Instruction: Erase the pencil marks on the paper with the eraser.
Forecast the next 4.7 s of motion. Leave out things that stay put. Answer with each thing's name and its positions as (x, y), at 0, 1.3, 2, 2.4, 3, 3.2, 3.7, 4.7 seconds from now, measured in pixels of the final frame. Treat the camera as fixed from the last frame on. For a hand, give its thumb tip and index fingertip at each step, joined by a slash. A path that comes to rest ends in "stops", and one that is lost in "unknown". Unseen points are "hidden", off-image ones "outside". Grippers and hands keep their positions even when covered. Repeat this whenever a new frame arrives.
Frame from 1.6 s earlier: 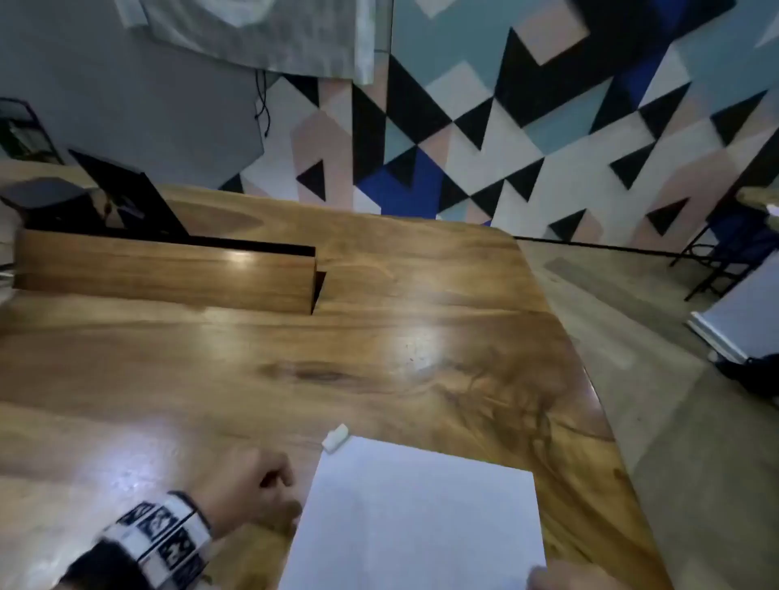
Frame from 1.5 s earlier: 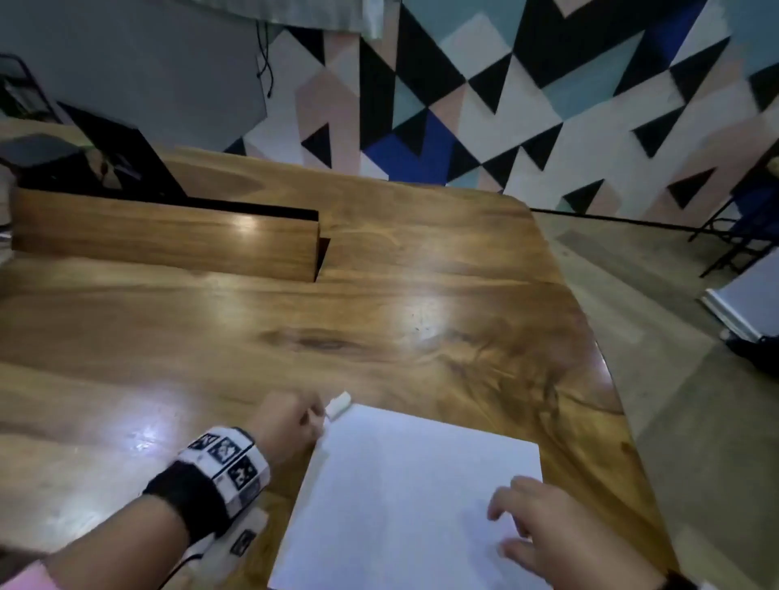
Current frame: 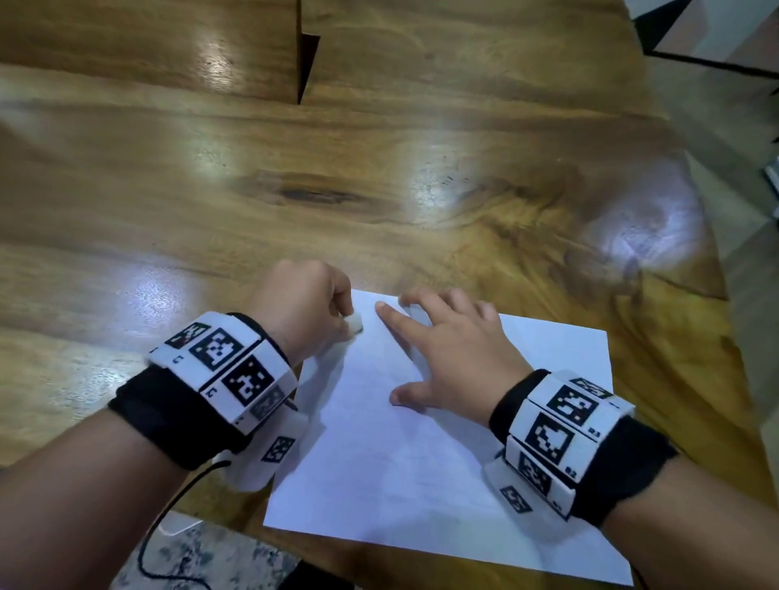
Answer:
small white eraser: (352, 324) (349, 308) (348, 332) (355, 340) (371, 309) (367, 363) (379, 309) (374, 320)
left hand: (365, 323)/(352, 314) (358, 311)/(349, 309) (359, 332)/(347, 334) (362, 340)/(350, 340) (383, 310)/(373, 305) (379, 361)/(365, 353) (388, 304)/(378, 303) (383, 320)/(375, 316)

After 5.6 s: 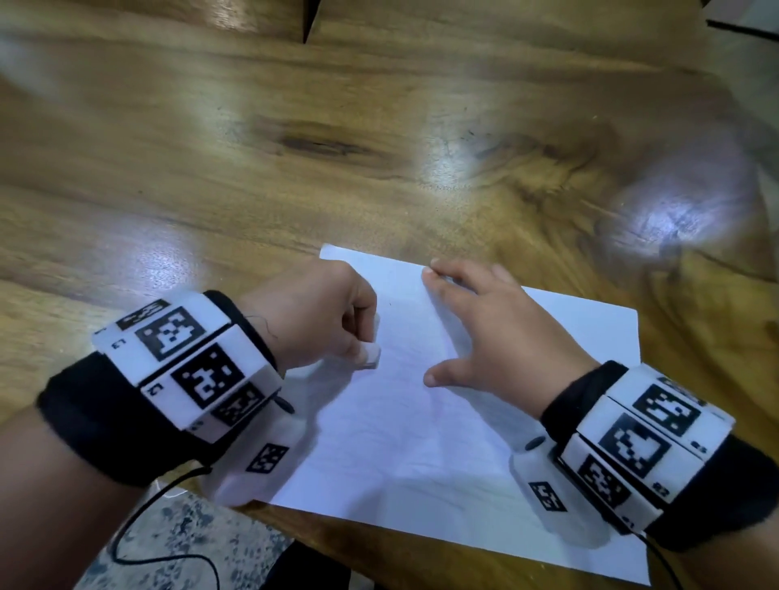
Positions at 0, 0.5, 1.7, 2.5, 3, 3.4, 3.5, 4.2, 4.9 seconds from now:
small white eraser: (369, 355) (386, 335) (398, 332) (405, 285) (394, 351) (386, 369) (387, 352) (380, 300) (379, 307)
left hand: (378, 358)/(367, 345) (393, 326)/(390, 321) (409, 327)/(406, 319) (411, 278)/(409, 278) (393, 337)/(398, 338) (398, 361)/(386, 359) (398, 348)/(392, 342) (388, 296)/(383, 289) (377, 301)/(384, 298)
right hand: (414, 380)/(415, 260) (404, 382)/(406, 260) (402, 380)/(406, 258) (400, 380)/(405, 259) (402, 382)/(405, 259) (405, 395)/(408, 260) (404, 402)/(409, 260) (404, 405)/(402, 262) (401, 406)/(393, 268)

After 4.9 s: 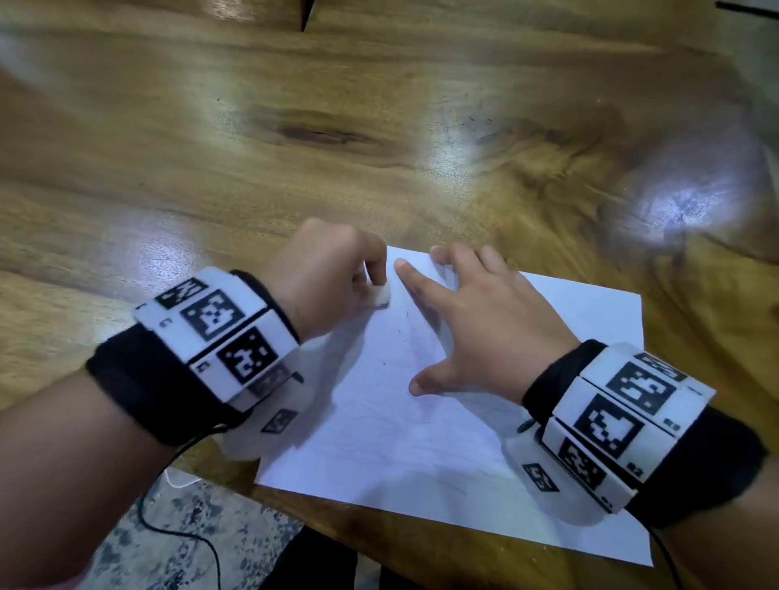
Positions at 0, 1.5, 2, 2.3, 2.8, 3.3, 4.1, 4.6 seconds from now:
small white eraser: (380, 294) (374, 287) (358, 329) (360, 300) (338, 352) (330, 356) (326, 318) (359, 288)
left hand: (378, 288)/(385, 285) (379, 281)/(376, 277) (360, 324)/(343, 329) (362, 289)/(360, 291) (341, 348)/(337, 353) (326, 347)/(333, 345) (338, 325)/(333, 319) (364, 284)/(359, 278)
right hand: (403, 391)/(394, 255) (394, 387)/(380, 260) (394, 387)/(369, 262) stops

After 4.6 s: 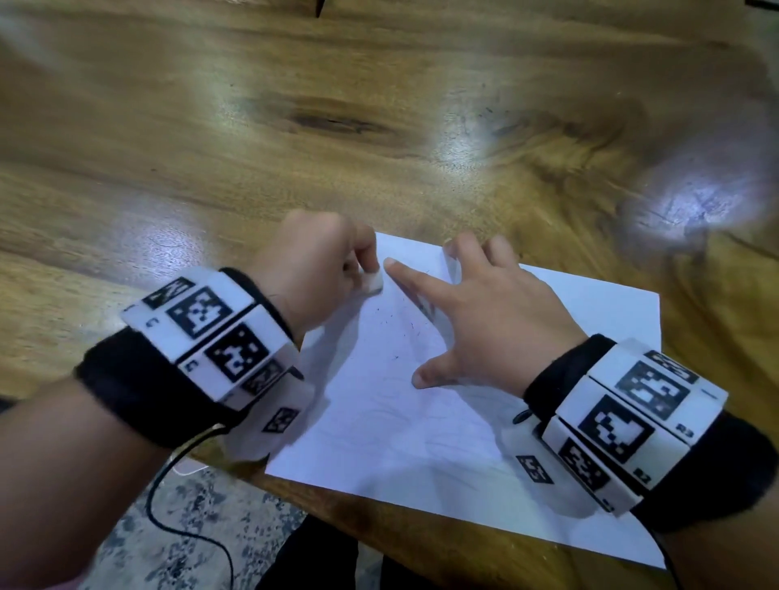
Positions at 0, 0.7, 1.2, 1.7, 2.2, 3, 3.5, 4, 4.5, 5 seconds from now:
small white eraser: (372, 281) (363, 308) (341, 361) (320, 433) (329, 395) (327, 384) (347, 392) (338, 463) (358, 389) (351, 440)
left hand: (377, 277)/(372, 271) (374, 306)/(374, 299) (347, 363)/(333, 366) (322, 436)/(317, 430) (342, 413)/(327, 406) (340, 392)/(320, 390) (361, 398)/(341, 396) (338, 461)/(348, 456) (365, 391)/(367, 385) (339, 442)/(341, 450)
right hand: (404, 380)/(384, 253) (403, 381)/(379, 257) (400, 378)/(372, 263) (401, 376)/(373, 261) (401, 376)/(373, 261) (401, 377)/(373, 263) (402, 378)/(374, 263) (403, 375)/(375, 260) (399, 378)/(374, 261) (419, 396)/(395, 268)

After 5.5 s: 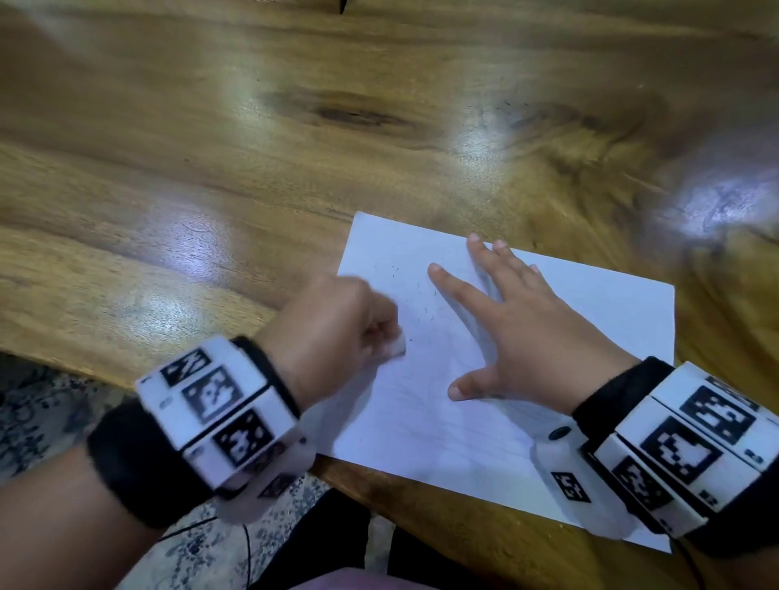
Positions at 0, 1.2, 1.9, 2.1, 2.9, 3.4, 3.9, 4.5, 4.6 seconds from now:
small white eraser: (394, 346) (345, 439) (379, 441) (421, 320) (413, 323) (405, 354) (399, 423) (421, 376) (419, 409)
left hand: (410, 342)/(392, 341) (350, 439)/(349, 440) (380, 438)/(379, 438) (432, 317)/(415, 321) (423, 317)/(426, 307) (405, 356)/(387, 367) (391, 424)/(396, 421) (431, 378)/(424, 379) (420, 412)/(422, 412)

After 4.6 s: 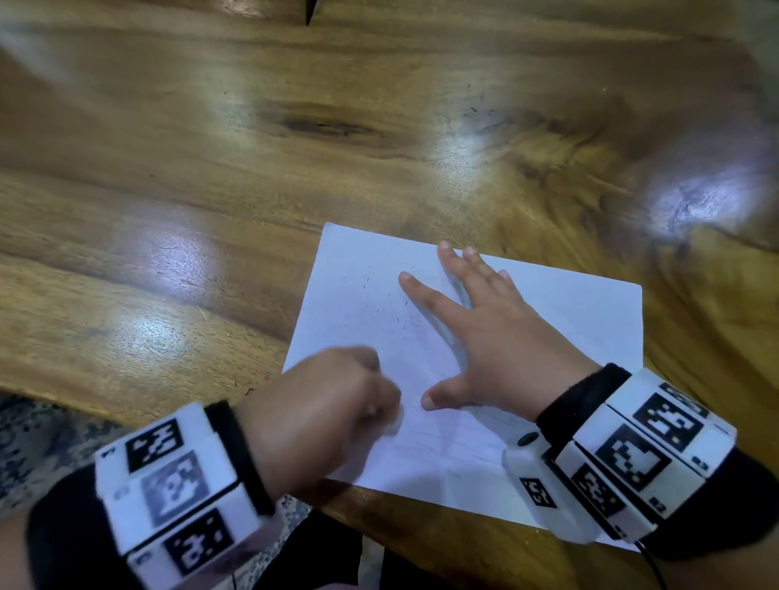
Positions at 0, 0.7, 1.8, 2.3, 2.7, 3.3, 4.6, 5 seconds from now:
small white eraser: (391, 421) (396, 315) (405, 339) (388, 430) (396, 430) (402, 446) (398, 458) (422, 252)
left hand: (391, 423)/(393, 424) (408, 314)/(403, 308) (409, 333)/(395, 338) (378, 421)/(384, 426) (394, 416)/(399, 424) (399, 441)/(389, 444) (407, 451)/(410, 439) (431, 251)/(429, 244)
right hand: (412, 403)/(397, 265) (415, 406)/(430, 249) (427, 404)/(434, 250) (426, 405)/(435, 250) (427, 404)/(435, 251) (427, 405)/(433, 252) (442, 391)/(454, 253) (450, 387)/(455, 253)

